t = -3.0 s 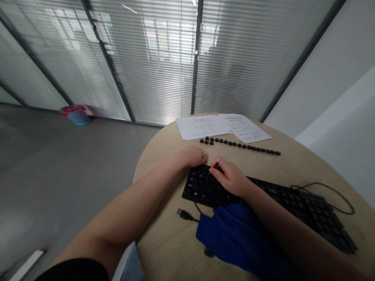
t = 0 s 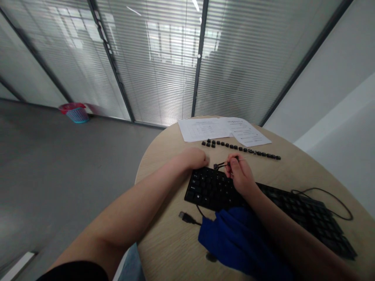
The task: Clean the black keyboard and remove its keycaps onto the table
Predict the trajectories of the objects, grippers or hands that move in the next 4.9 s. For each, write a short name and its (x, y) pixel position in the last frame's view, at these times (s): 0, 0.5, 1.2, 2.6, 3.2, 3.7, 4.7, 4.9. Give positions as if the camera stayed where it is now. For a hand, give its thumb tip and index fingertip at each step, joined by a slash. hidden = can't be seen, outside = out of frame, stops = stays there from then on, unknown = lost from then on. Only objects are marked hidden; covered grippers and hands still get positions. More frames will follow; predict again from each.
black wire keycap puller: (229, 162) (229, 163) (220, 168) (224, 159) (224, 166) hidden hidden hidden
black keycap: (216, 167) (216, 159) (215, 155) (212, 150) (217, 162) (226, 154) (217, 145) (218, 147)
right hand: (226, 161)/(224, 165) (224, 165)/(222, 165) (218, 169)/(217, 169) (226, 160)/(223, 163) (218, 165)/(215, 161) (225, 156)/(225, 154) (218, 148)/(218, 144) (222, 141)/(221, 140)

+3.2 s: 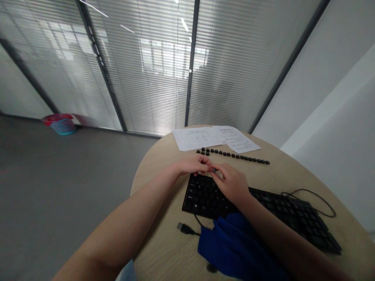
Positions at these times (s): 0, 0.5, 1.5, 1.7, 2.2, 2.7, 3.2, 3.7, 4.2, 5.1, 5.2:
black wire keycap puller: (219, 173) hidden hidden hidden (234, 162) (226, 169) (226, 170) (225, 171) (223, 174) (227, 174) (228, 174)
black keycap: (213, 169) (221, 161) (211, 153) stops
left hand: (213, 171)/(211, 172) (203, 170)/(204, 172) (202, 165)/(195, 167) (201, 165)/(194, 167) (202, 168)/(195, 169) (207, 174)/(196, 172) (207, 180)/(199, 174) stops
right hand: (214, 173)/(211, 168) (220, 164)/(220, 161) (213, 156)/(212, 151) (216, 149)/(215, 148) (238, 148)/(227, 157) (223, 164)/(221, 170) (221, 170)/(220, 175) (219, 172)/(219, 177) (216, 178)/(216, 181) (220, 178)/(219, 179) (221, 178)/(220, 179)

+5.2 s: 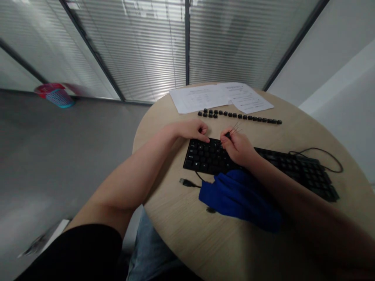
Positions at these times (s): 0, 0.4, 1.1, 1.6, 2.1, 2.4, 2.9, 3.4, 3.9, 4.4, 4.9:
black wire keycap puller: (229, 134) (233, 132) (234, 132) (228, 137) (227, 132) (228, 131) (228, 131) (231, 130) (234, 132) (229, 135) (235, 129)
black keycap: hidden (218, 140) (218, 130) (215, 126) (213, 124) (213, 124) (214, 124) (215, 120) (219, 121) (220, 128) (225, 124)
left hand: (208, 143)/(199, 137) (208, 143)/(200, 138) (213, 131)/(213, 132) (215, 128)/(209, 130) (213, 127)/(207, 128) (213, 126)/(208, 128) (214, 126)/(209, 128) (215, 123)/(211, 123) (217, 124)/(217, 123) (218, 129)/(216, 130) (201, 137)/(197, 137)
right hand: (220, 139)/(220, 140) (230, 130)/(228, 134) (227, 132)/(226, 133) (223, 136)/(220, 137) (222, 133)/(219, 133) (223, 132)/(220, 131) (225, 131)/(221, 130) (235, 124)/(228, 128) (229, 129)/(226, 122) (221, 132)/(220, 129) (225, 131)/(225, 124)

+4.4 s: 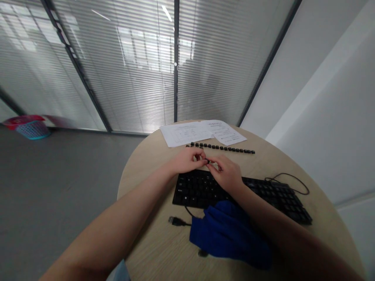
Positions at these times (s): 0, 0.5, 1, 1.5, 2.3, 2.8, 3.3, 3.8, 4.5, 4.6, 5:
black wire keycap puller: (216, 167) (220, 162) hidden hidden (229, 151) (221, 159) (217, 167) (219, 165) (216, 168) stops
black keycap: (207, 162) (211, 158) (206, 149) stops
left hand: (206, 162)/(204, 163) (191, 169)/(188, 170) (188, 172)/(187, 171) (188, 173)/(187, 171) (188, 170)/(187, 172) (188, 172)/(188, 173) (194, 161)/(187, 169) (195, 172)/(189, 172) stops
right hand: (209, 165)/(208, 162) (212, 163)/(212, 157) (208, 151)/(207, 148) (206, 150)/(205, 148) (236, 136)/(221, 148) (217, 160)/(215, 157) (217, 160)/(216, 167) (214, 165)/(214, 171) (210, 171)/(211, 176) stops

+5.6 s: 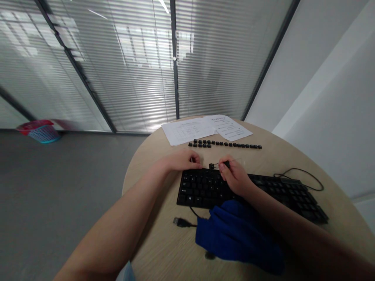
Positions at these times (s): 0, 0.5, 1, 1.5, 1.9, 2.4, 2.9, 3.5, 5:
black wire keycap puller: (226, 164) (220, 171) (218, 168) (224, 162) (222, 165) (221, 169) (229, 158) hidden hidden
black keycap: (212, 166) (210, 160) (207, 157) (200, 148) (206, 152) (213, 164) (222, 156) (216, 152) (212, 146)
left hand: (201, 168)/(197, 168) (209, 162)/(205, 163) (206, 160)/(202, 161) (199, 151)/(196, 152) (204, 155)/(204, 154) (211, 167)/(211, 166) (201, 164)/(201, 165) (203, 162)/(197, 166) (201, 161)/(200, 163)
right hand: (220, 165)/(219, 168) (215, 173)/(215, 174) (214, 170)/(213, 171) (218, 164)/(218, 165) (221, 165)/(217, 167) (216, 168)/(212, 162) (223, 160)/(221, 156) (217, 155)/(216, 150) (214, 145)/(215, 143)

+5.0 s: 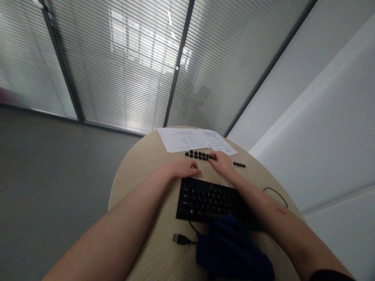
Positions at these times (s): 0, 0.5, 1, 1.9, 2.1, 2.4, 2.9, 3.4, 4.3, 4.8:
black wire keycap puller: hidden (242, 168) (234, 174) (230, 176) (229, 178) (229, 177) (228, 178) (227, 180) (231, 180) (232, 179)
left hand: (201, 172)/(198, 174) (201, 173)/(196, 176) (205, 179)/(197, 181) (210, 177)/(200, 180) (210, 177)/(200, 180) (210, 177)/(200, 181) (210, 177)/(199, 181) (209, 177)/(199, 181) (208, 176)/(198, 180) (211, 170)/(206, 174)
right hand: (210, 159)/(211, 156) (247, 155)/(235, 162) (233, 173)/(228, 170) (225, 177)/(222, 182) (224, 178)/(223, 183) (225, 176)/(224, 184) (224, 177)/(223, 185) (221, 184)/(221, 187) (228, 178)/(225, 183) (228, 179)/(225, 181)

